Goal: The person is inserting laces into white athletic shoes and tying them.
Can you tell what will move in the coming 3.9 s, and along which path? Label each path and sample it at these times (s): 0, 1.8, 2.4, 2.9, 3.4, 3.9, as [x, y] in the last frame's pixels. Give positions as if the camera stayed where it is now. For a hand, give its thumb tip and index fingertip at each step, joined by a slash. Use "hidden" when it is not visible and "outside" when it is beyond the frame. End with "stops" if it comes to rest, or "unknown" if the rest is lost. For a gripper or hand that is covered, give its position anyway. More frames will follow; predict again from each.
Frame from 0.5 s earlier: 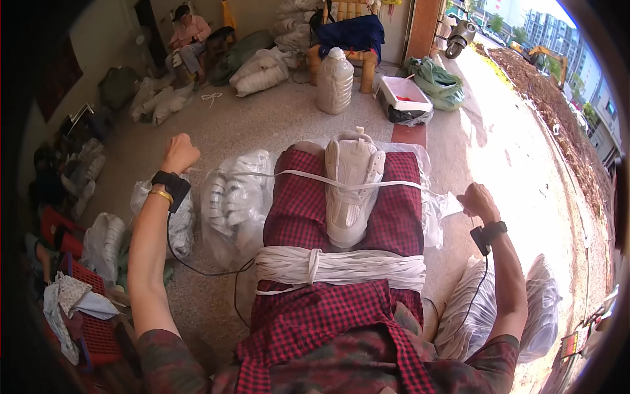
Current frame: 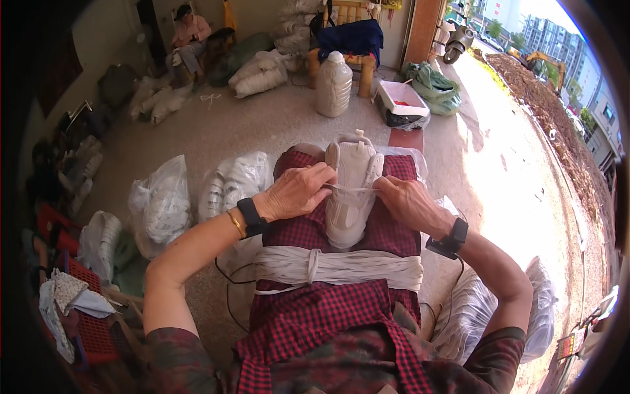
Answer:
white shoelace: [352, 189] [341, 212] [350, 196] [347, 196] stops
left hand: [329, 190]/[327, 183] [95, 126]/[96, 115] [329, 177]/[326, 178] [327, 187]/[322, 187] [328, 181]/[325, 179] [319, 184]/[330, 175]
right hand: [383, 195]/[381, 188] [543, 165]/[541, 156] [378, 192]/[381, 186] [371, 191]/[375, 189] [368, 189]/[372, 186] [370, 200]/[365, 187]

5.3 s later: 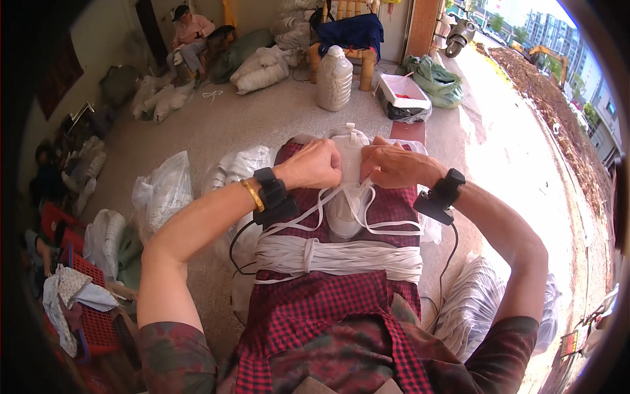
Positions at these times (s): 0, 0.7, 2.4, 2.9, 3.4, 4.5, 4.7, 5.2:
white shoelace: [348, 190] [353, 186] [348, 184] [344, 163] [360, 172] [373, 170] stops
left hand: [336, 173]/[332, 172] [347, 146]/[355, 146] unknown
right hand: [374, 180]/[369, 179] [378, 128]/[377, 136] [368, 127]/[352, 106] [366, 86]/[357, 112] [385, 101]/[377, 108] [443, 61]/[430, 67] [435, 57]/[420, 63] [446, 60]/[432, 65]

